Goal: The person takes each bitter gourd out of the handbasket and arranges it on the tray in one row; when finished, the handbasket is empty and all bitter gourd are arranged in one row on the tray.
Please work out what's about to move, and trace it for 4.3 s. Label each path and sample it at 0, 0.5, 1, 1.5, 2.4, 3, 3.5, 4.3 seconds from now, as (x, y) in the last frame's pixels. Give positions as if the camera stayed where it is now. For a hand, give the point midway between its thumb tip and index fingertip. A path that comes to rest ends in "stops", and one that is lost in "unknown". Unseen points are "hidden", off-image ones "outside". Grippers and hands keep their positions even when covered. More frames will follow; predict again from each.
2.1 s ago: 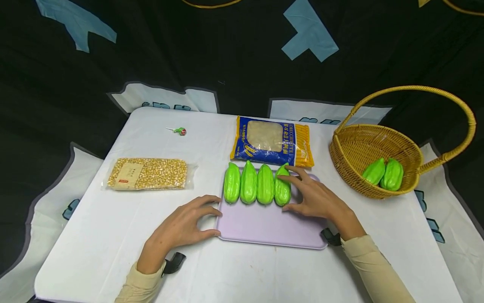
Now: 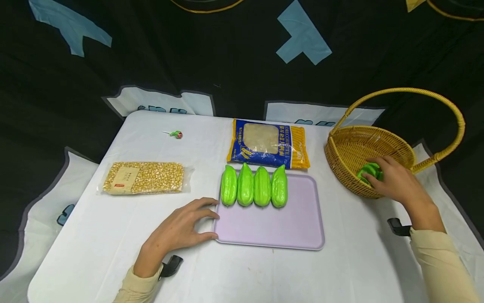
green bitter gourd: (368, 173) (368, 170) (363, 166) (362, 165) (367, 154) (356, 157) (338, 167) (312, 181)
right hand: (356, 168) (358, 172) (353, 170) (352, 167) (353, 161) (344, 168) (326, 179) (301, 192)

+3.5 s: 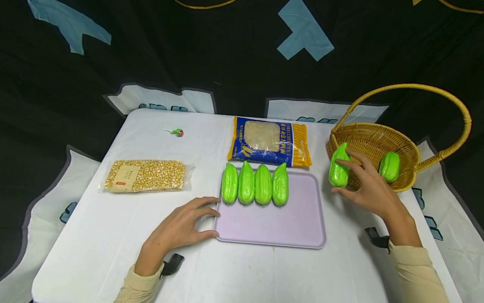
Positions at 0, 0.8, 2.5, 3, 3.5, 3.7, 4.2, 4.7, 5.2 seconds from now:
green bitter gourd: (340, 166) (314, 179) (297, 187) stops
right hand: (328, 177) (303, 190) (287, 195) (297, 191) (321, 179) (330, 177) (351, 170) (366, 170) (372, 168)

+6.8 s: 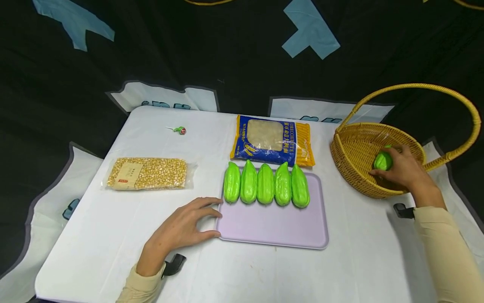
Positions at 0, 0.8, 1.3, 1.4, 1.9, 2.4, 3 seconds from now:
green bitter gourd: (383, 159) (385, 153) (385, 155) (383, 156) (369, 160) (354, 167) (329, 180)
right hand: (370, 160) (371, 155) (371, 160) (370, 161) (357, 169) (342, 177) (318, 190)

